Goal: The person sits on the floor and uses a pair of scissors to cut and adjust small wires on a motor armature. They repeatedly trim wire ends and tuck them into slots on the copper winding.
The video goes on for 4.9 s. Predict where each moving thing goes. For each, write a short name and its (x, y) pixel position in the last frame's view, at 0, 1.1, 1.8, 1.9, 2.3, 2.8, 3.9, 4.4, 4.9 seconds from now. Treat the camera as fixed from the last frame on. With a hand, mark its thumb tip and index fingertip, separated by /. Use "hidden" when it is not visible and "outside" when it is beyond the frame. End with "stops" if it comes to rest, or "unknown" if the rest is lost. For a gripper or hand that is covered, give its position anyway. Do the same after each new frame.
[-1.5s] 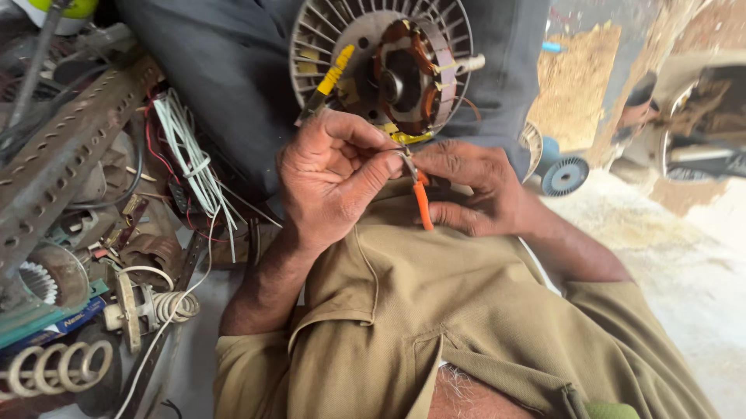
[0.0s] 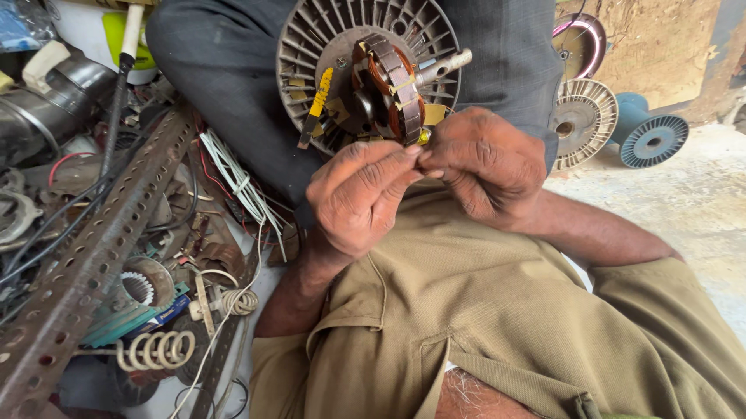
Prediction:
small yellow insulation paper piece: (421, 158) (399, 94) (393, 96) (394, 94) hidden hidden hidden hidden hidden
left hand: (419, 169)/(410, 148) (390, 103)/(389, 92) (387, 92)/(372, 89) (384, 91)/(373, 83) (344, 146)/(346, 142) (358, 136)/(356, 136) (373, 182)/(378, 175) (405, 175)/(403, 163) (403, 167)/(391, 155)
right hand: (425, 165)/(431, 156) (404, 141)/(417, 89) (403, 139)/(414, 88) (408, 137)/(424, 85) (463, 177)/(436, 158) (462, 169)/(435, 143) (472, 189)/(433, 175) (430, 176)/(427, 155) (418, 160)/(418, 146)

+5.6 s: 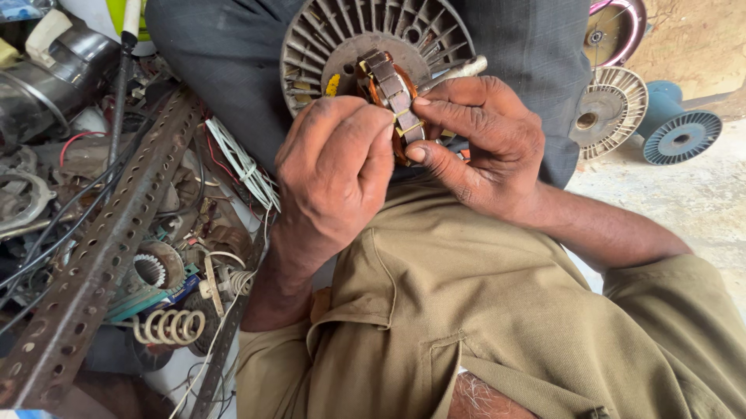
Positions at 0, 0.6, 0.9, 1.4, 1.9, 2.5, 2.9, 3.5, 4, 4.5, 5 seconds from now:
small yellow insulation paper piece: (396, 115) (385, 121) (352, 124) (421, 171) (429, 166) (399, 116) (401, 114) hidden hidden hidden hidden
left hand: (387, 121)/(384, 110) (393, 126)/(386, 100) (360, 129)/(352, 103) (407, 182)/(400, 170) (422, 172)/(414, 159) (389, 131)/(385, 112) (392, 124)/(389, 110) (365, 133)/(383, 106) (378, 139)/(394, 121) (375, 146)/(386, 126) (393, 135)/(407, 105)
right hand: (415, 154)/(422, 108) (418, 154)/(431, 93) (418, 158)/(430, 101) (427, 187)/(434, 164) (435, 175)/(441, 162) (405, 169)/(426, 102) (402, 167)/(420, 102) (408, 172)/(423, 109) (407, 171)/(424, 110) (413, 176)/(426, 115) (412, 178)/(426, 115)

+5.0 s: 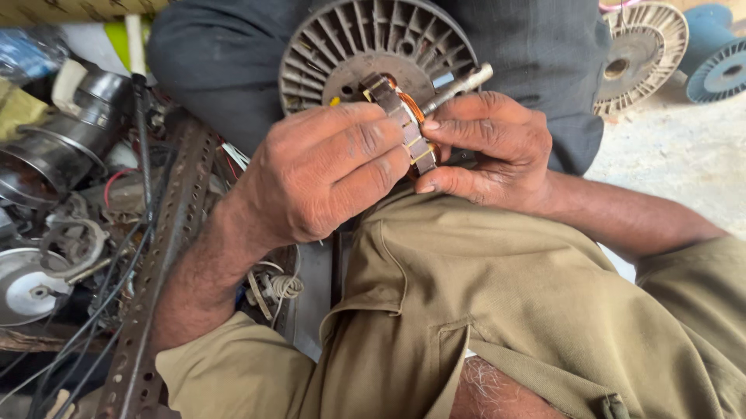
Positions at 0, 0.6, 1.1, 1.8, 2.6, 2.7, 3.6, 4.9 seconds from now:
orange-handled scissors: (468, 156) (468, 156) (468, 156) (468, 156) (468, 156) (468, 156) (482, 181) (468, 154)
small yellow insulation paper piece: hidden hidden hidden hidden hidden hidden (364, 135) (434, 198)
left hand: (399, 170)/(407, 141) (390, 157)/(404, 137) (418, 145)/(422, 128) (374, 139)/(338, 107) (359, 119)/(353, 116) (363, 132)/(357, 137) (361, 138)/(351, 126) (426, 209)/(428, 211)
right hand: (425, 191)/(430, 129) (428, 181)/(436, 126) (435, 156)/(449, 114) (441, 163)/(457, 104) (517, 147)/(485, 127) (516, 151)/(490, 132) (506, 186)/(478, 164) (455, 194)/(437, 171)

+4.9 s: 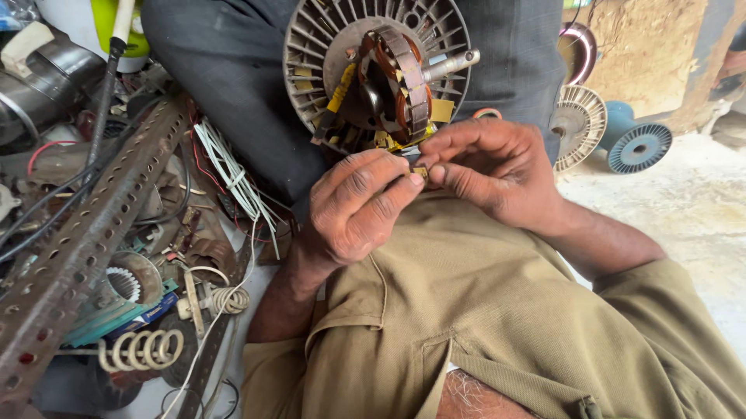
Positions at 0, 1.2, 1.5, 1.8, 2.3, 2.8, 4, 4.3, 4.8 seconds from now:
orange-handled scissors: (457, 135) (462, 178) (426, 184) (433, 176) (454, 153) hidden (429, 159) stops
small yellow insulation paper piece: (421, 173) (391, 150) (399, 135) (404, 141) (385, 145) (427, 164) (385, 109) (382, 108) (386, 103)
left hand: (411, 184)/(417, 176) (383, 154)/(376, 145) (395, 143)/(374, 125) (399, 148)/(376, 130) (374, 145)/(360, 115) (432, 186)/(433, 168) (372, 113)/(374, 100) (373, 108)/(370, 98) (379, 107)/(375, 103)
right hand: (440, 175)/(426, 150) (467, 199)/(446, 152) (434, 212)/(421, 149) (436, 196)/(424, 147) (470, 176)/(458, 142) (445, 161)/(438, 145) (398, 141)/(412, 90) (396, 147)/(408, 92) (396, 148)/(408, 91)

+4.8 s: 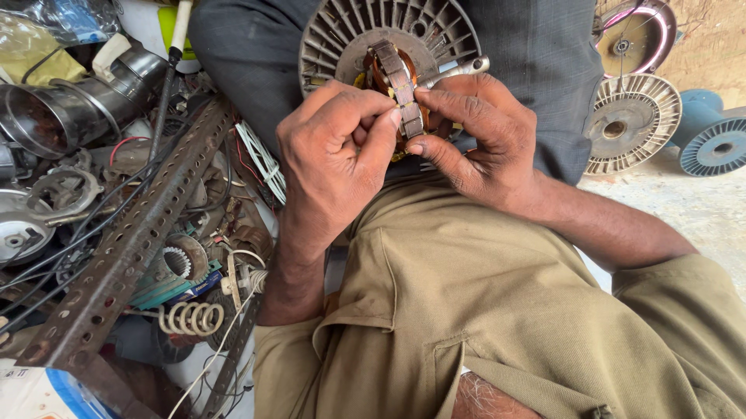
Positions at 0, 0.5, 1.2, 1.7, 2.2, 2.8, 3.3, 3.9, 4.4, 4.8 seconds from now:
orange-handled scissors: (434, 165) (434, 165) (434, 165) (434, 165) (434, 165) (434, 165) (434, 165) (434, 165) (464, 184) (439, 194)
small yellow insulation paper piece: hidden hidden hidden hidden hidden hidden hidden hidden (372, 140) (406, 150)
left hand: (393, 111)/(387, 107) (393, 105)/(389, 106) (388, 118)/(386, 104) (387, 111)/(384, 105) (388, 102)/(388, 93) (414, 156)/(361, 70) (382, 128)/(346, 84) (366, 131)/(359, 134) (368, 147)/(363, 130) (396, 156)/(384, 135)
right hand: (412, 150)/(423, 94) (410, 150)/(419, 94) (409, 149)/(417, 98) (413, 145)/(420, 96) (421, 145)/(428, 96) (425, 139)/(437, 79) (445, 141)/(469, 70) (502, 165)/(479, 135) (504, 185)/(475, 161) (485, 214)/(457, 156)

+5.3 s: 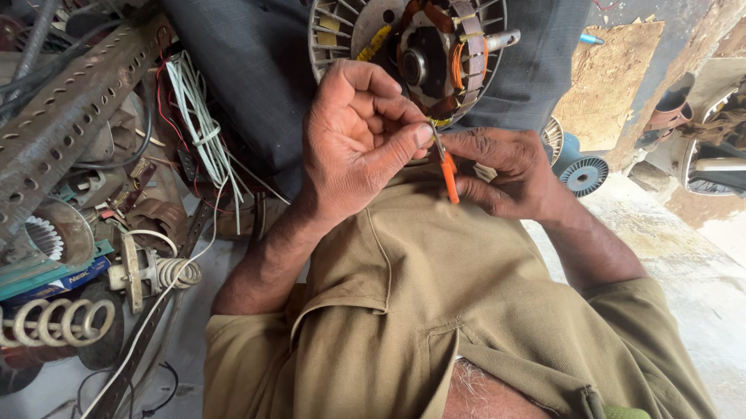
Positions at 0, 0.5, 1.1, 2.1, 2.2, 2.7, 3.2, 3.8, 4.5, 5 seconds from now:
orange-handled scissors: (448, 168) (463, 158) (467, 153) stops
small yellow insulation paper piece: (431, 126) (430, 146) (450, 146) (421, 106) (430, 107) (429, 92) (426, 95) (427, 78) (428, 57) (449, 67)
left hand: (422, 129)/(393, 93) (418, 150)/(417, 141) (441, 144)/(449, 125) (402, 116)/(416, 102) (408, 117)/(428, 101) (408, 103)/(426, 87) (406, 104)/(424, 86) (423, 94)/(433, 81) (415, 67)/(418, 48) (439, 77)/(444, 55)
right hand: (453, 191)/(443, 145) (486, 182)/(463, 159) (456, 162)/(459, 140) (439, 145)/(477, 85) (418, 140)/(459, 76) (416, 136)/(450, 65) (415, 138)/(448, 69) (413, 133)/(451, 65) (429, 141)/(457, 51) (441, 159)/(463, 78)

